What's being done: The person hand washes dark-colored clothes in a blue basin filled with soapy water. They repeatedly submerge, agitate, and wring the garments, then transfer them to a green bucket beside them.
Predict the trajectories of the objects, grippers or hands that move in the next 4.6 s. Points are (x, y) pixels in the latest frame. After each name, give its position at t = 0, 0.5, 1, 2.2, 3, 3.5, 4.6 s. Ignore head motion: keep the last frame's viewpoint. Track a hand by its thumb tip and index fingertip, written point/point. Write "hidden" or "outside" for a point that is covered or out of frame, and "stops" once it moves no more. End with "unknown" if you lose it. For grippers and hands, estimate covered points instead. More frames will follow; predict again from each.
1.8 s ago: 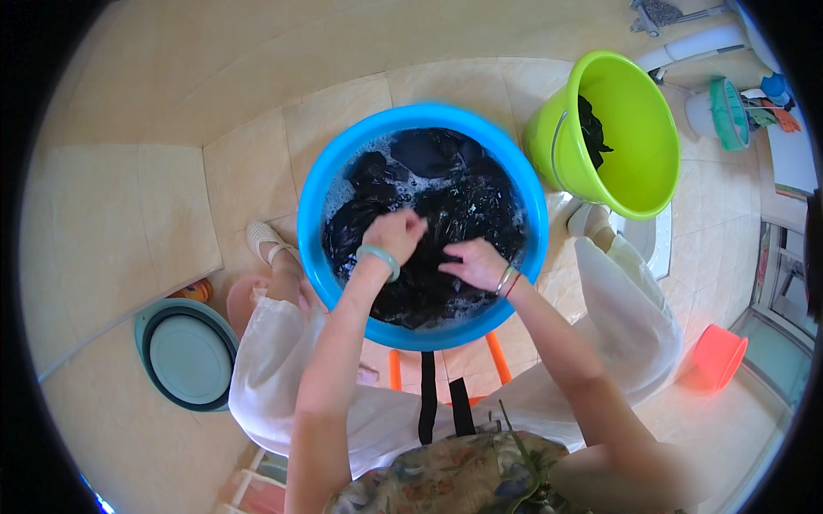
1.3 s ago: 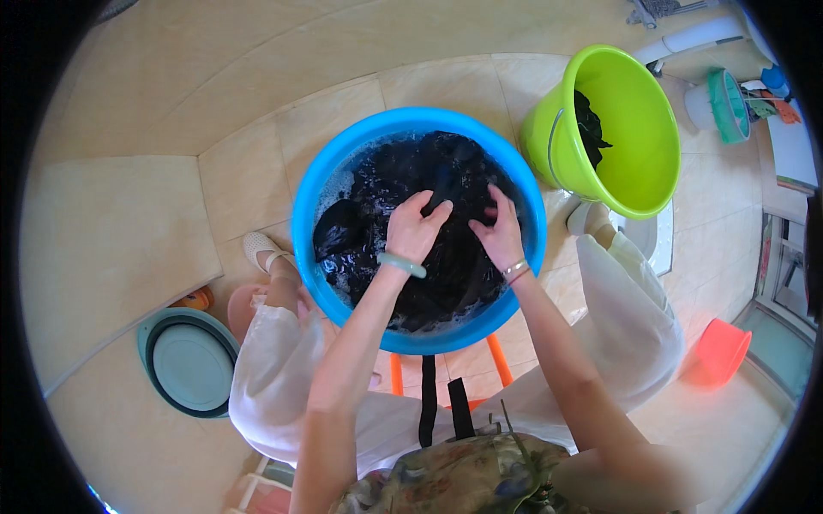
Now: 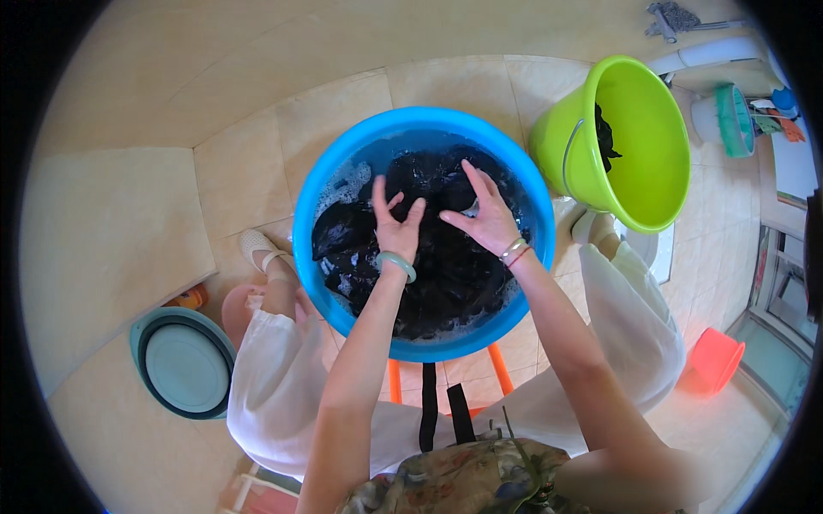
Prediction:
black garment with white lace trim: (435, 184) (437, 199) (418, 220) (428, 201) (408, 232) (400, 239) (423, 208)
left hand: (421, 207)/(390, 181) (415, 195)/(404, 183) (393, 204)/(417, 189) (407, 211)/(397, 196) (390, 198)/(415, 189) (388, 213)/(412, 204) (404, 183)/(413, 182)
right hand: (448, 212)/(464, 166) (436, 189)/(443, 171) (383, 319)/(374, 287) (441, 206)/(446, 174) (371, 310)/(368, 285) (382, 239)/(397, 239) (425, 213)/(425, 196)

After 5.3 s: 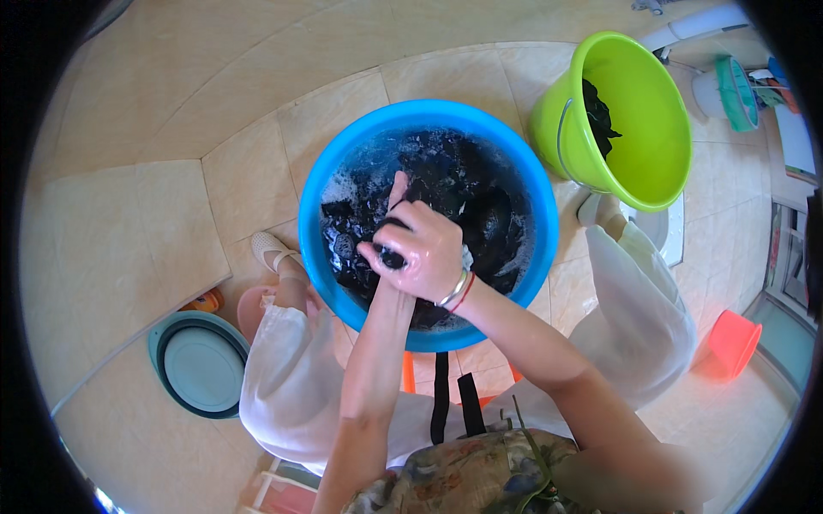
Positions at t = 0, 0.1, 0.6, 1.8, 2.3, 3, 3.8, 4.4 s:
black garment with white lace trim: (401, 234) (408, 220) (433, 205) (434, 240) (425, 249) (422, 221) (424, 179) (418, 207)
left hand: (388, 191)/(408, 180) (386, 197)/(403, 185) (445, 229)/(426, 200) (418, 273)/(402, 259) (395, 286)/(359, 248) (402, 233)/(403, 212) (418, 207)/(418, 170) (420, 207)/(417, 197)
right hand: (369, 249)/(388, 245) (381, 223)/(396, 225) (462, 187)/(467, 177) (458, 214)/(465, 198) (462, 195)/(457, 187) (429, 244)/(418, 186) (433, 208)/(423, 179) (421, 202)/(416, 180)

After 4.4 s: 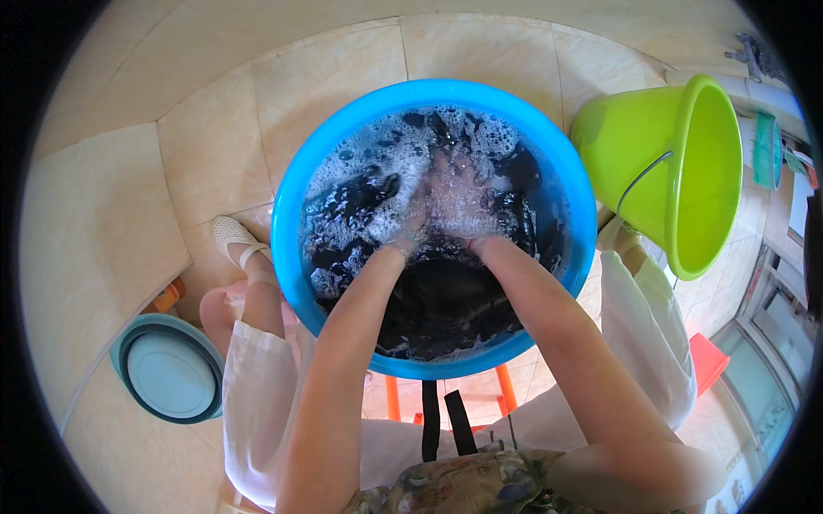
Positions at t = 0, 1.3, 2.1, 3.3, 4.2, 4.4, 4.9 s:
black garment with white lace trim: (440, 193) (508, 236) (483, 215) (505, 272) (504, 288) (502, 298) (509, 306)
left hand: (441, 193)/(438, 178) (520, 242)/(514, 192) (462, 206)/(449, 191) (471, 283)/(502, 274) (486, 285)/(459, 246) (451, 281)/(485, 261) (523, 309)/(506, 306)
right hand: (447, 191)/(445, 162) (522, 237)/(519, 191) (485, 222)/(482, 199) (563, 218)/(529, 192) (534, 259)/(550, 229) (543, 285)/(556, 257) (549, 279)/(539, 268)

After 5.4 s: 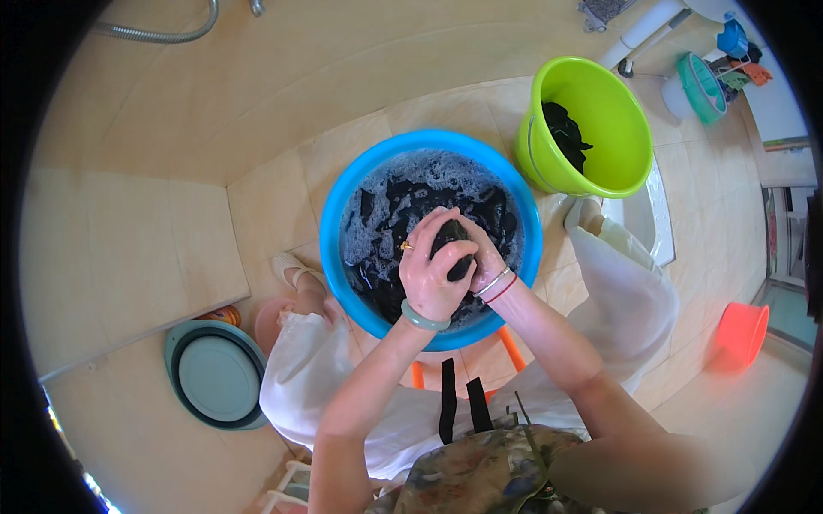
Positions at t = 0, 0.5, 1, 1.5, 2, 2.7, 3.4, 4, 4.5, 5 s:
black garment with white lace trim: (451, 248) (452, 261) (451, 266) (439, 257) (437, 218) (556, 143) (576, 134) stops
dark navy garment with white tag: hidden hidden hidden hidden hidden hidden hidden (439, 232) (451, 243) (468, 245)
left hand: (470, 257)/(471, 247) (479, 290)/(490, 282) (478, 305)/(488, 289) (454, 266)/(449, 258) (384, 224)/(389, 213) (553, 123)/(530, 111) (553, 128)/(554, 125) (411, 208)/(405, 200) (434, 231)/(419, 221) (415, 232)/(407, 229)
right hand: (454, 215)/(434, 217) (435, 236)/(419, 235) (430, 255)/(413, 249) (436, 231)/(418, 236) (492, 189)/(451, 189) (609, 145)/(578, 128) (595, 138)/(580, 128) (434, 224)/(436, 196) (452, 221)/(459, 221) (477, 216)/(464, 215)

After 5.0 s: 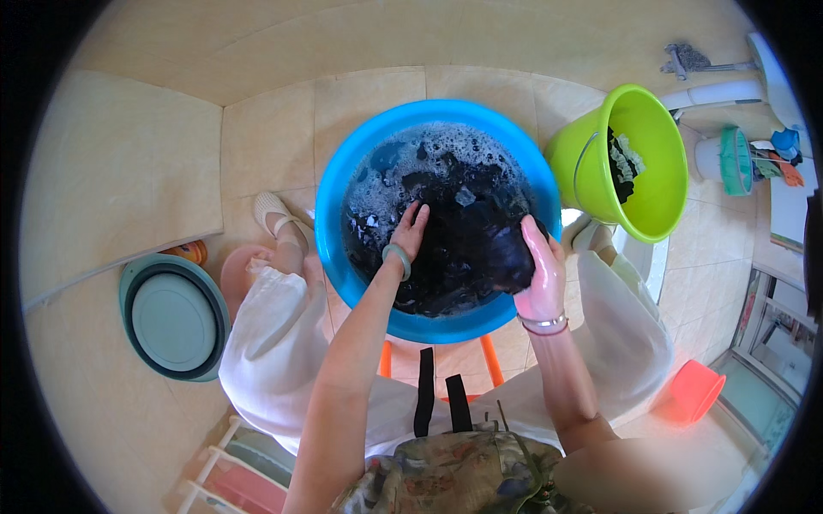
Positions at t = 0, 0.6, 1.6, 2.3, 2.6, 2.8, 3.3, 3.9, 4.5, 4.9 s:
dark navy garment with white tag: (482, 238) (458, 266) (453, 195) (444, 214) (434, 214) (443, 207) (458, 187) (458, 187) (476, 242) (507, 271)
plain black garment: (435, 283) (435, 283) (435, 283) (435, 283) (435, 283) (435, 283) (437, 271) (473, 270) (456, 234) (421, 227)
left hand: (426, 207)/(414, 201) (423, 237)/(419, 213) (444, 195)/(441, 157) (441, 195)/(444, 187) (415, 213)/(410, 201) (464, 282)/(452, 242) (431, 261)/(431, 242) (413, 259)/(399, 230) (408, 224)/(400, 199) (407, 260)/(389, 234)
right hand: (530, 222)/(513, 216) (489, 274)/(475, 264) (468, 195)/(470, 155) (424, 242)/(437, 230) (445, 229)/(451, 213) (455, 220)/(460, 194) (495, 241)/(515, 226) (484, 247)/(498, 241) (473, 264)/(470, 259) (536, 273)/(524, 253)

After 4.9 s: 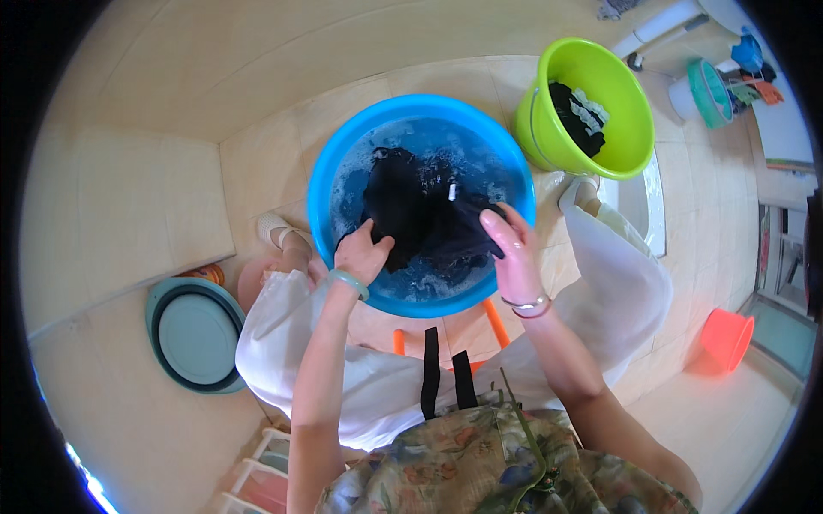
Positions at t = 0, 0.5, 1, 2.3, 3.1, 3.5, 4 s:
dark navy garment with white tag: (463, 225) (531, 213) (451, 195) (416, 212) (443, 208) (439, 200) (435, 195)
left hand: (387, 240)/(370, 222) (465, 222)/(454, 184) (422, 202)/(393, 181) (402, 198)/(425, 200) (415, 190)/(419, 192) (422, 202)/(406, 184) (413, 174)/(432, 179)
right hand: (487, 220)/(476, 206) (618, 195)/(570, 165) (461, 209)/(475, 179) (393, 259)/(397, 224) (458, 183)/(465, 187) (445, 212)/(460, 179) (431, 217)/(436, 197)

